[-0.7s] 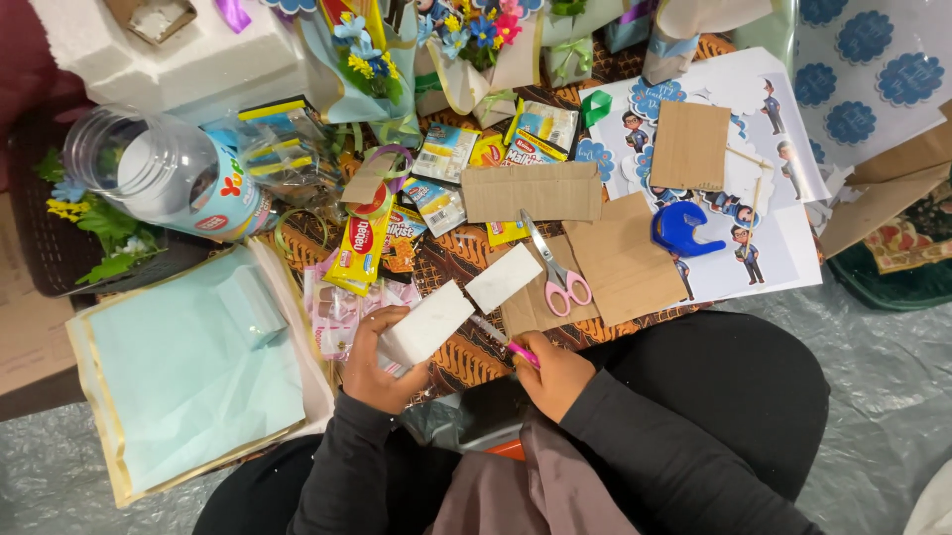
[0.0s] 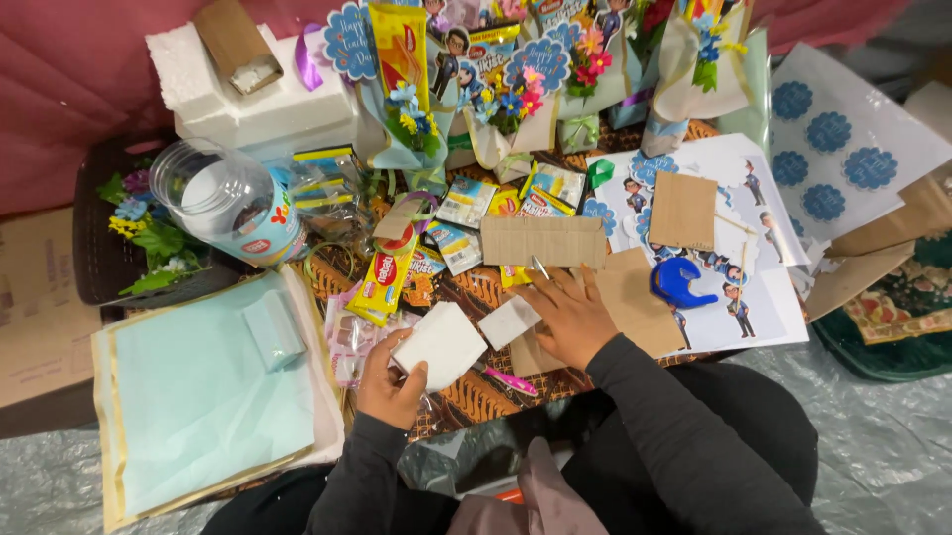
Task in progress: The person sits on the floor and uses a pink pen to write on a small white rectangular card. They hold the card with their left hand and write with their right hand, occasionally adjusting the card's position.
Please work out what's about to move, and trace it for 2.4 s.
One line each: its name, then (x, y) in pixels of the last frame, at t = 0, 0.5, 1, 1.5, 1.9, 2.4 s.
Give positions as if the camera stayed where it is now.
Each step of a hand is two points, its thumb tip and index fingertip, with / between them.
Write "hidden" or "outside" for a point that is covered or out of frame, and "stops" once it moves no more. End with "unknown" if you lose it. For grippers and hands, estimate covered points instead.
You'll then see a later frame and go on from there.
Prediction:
wide white foam block: (439, 346) (461, 342) (447, 353) (461, 356) stops
narrow white foam block: (509, 321) (525, 296) (485, 340) (379, 267) (137, 75) (146, 85)
left hand: (420, 366)/(405, 331) (443, 371)/(416, 330) (477, 400)/(414, 327) (371, 361)/(312, 323) (334, 347)/(344, 360) (341, 353)/(340, 373)
right hand: (542, 337)/(519, 288) (553, 317)/(539, 315) (499, 377)/(507, 318) (414, 314)/(409, 245) (131, 120)/(152, 82) (126, 123)/(148, 84)

